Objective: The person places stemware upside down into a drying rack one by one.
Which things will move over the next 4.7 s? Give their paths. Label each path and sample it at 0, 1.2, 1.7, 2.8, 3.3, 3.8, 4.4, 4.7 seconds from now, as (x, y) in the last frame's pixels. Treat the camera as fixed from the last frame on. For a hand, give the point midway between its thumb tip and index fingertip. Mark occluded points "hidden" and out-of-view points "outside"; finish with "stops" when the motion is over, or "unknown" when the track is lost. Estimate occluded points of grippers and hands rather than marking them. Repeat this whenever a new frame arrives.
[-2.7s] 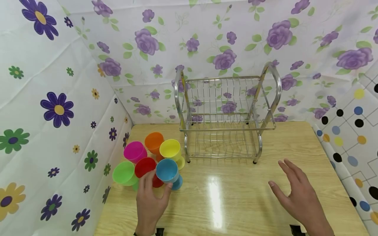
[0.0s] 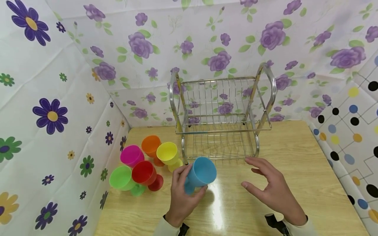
blue plastic goblet: (200, 174) (218, 178) (217, 172) (215, 171) (214, 168) (212, 155) (215, 116) (224, 105)
left hand: (197, 174) (223, 180) (214, 176) (208, 170) (208, 166) (206, 154) (208, 117) (218, 105)
right hand: (240, 169) (228, 178) (229, 173) (233, 172) (236, 167) (243, 158) (253, 149) (254, 145)

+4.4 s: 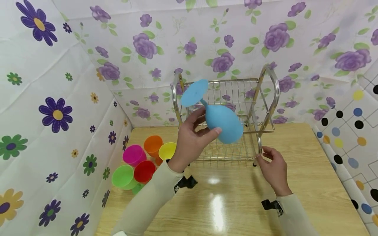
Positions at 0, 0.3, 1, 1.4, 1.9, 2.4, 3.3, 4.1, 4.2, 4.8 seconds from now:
blue plastic goblet: (218, 117) (227, 107) (238, 99) (245, 101) (250, 104) stops
left hand: (211, 118) (221, 106) (234, 98) (241, 101) (246, 104) (246, 104) (223, 111) (165, 146) (161, 149) (141, 174)

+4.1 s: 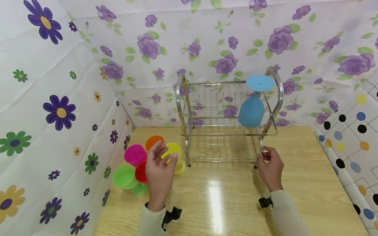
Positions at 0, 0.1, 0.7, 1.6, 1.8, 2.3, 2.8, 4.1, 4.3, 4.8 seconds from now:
red plastic goblet: (141, 173) (141, 173) (141, 173) (150, 175) (152, 174) (154, 173) (166, 169) (210, 176) (214, 179) (222, 186)
left hand: (168, 146) (163, 149) (142, 174) (148, 174) (149, 173) (150, 171) (162, 167) (209, 174) (215, 179) (224, 186)
right hand: (257, 148) (257, 149) (258, 149) (258, 149) (258, 149) (258, 149) (259, 150) (240, 173) (234, 180) (224, 188)

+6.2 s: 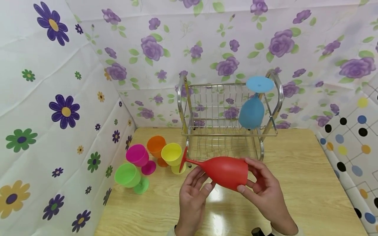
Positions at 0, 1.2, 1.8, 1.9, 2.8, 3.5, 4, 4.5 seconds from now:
red plastic goblet: (220, 170) (216, 163) (211, 133) (211, 129) (217, 105) (221, 106) stops
left hand: (205, 172) (207, 162) (205, 132) (206, 127) (214, 102) (218, 103) stops
right hand: (238, 170) (241, 169) (248, 166) (249, 164) (256, 155) (257, 152) stops

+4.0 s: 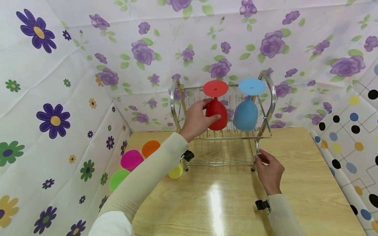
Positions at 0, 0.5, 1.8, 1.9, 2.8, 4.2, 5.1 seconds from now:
yellow plastic goblet: (176, 172) (176, 172) (176, 172) (176, 172) (168, 160) (177, 164) (194, 165)
left hand: (214, 107) (213, 106) (162, 160) (160, 163) (165, 163) (175, 166) (189, 167)
right hand: (254, 151) (253, 151) (253, 150) (253, 150) (253, 150) (253, 153) (234, 165)

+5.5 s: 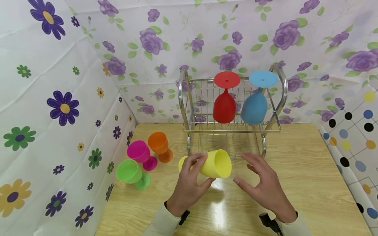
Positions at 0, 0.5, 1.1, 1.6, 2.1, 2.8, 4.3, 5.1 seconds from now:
yellow plastic goblet: (211, 164) (221, 171) (222, 168) (224, 165) (220, 171) (211, 161) (194, 98) (202, 97)
left hand: (209, 166) (222, 173) (219, 175) (208, 172) (213, 168) (206, 160) (192, 99) (200, 99)
right hand: (234, 165) (231, 173) (236, 171) (240, 167) (236, 170) (241, 166) (261, 149) (260, 148)

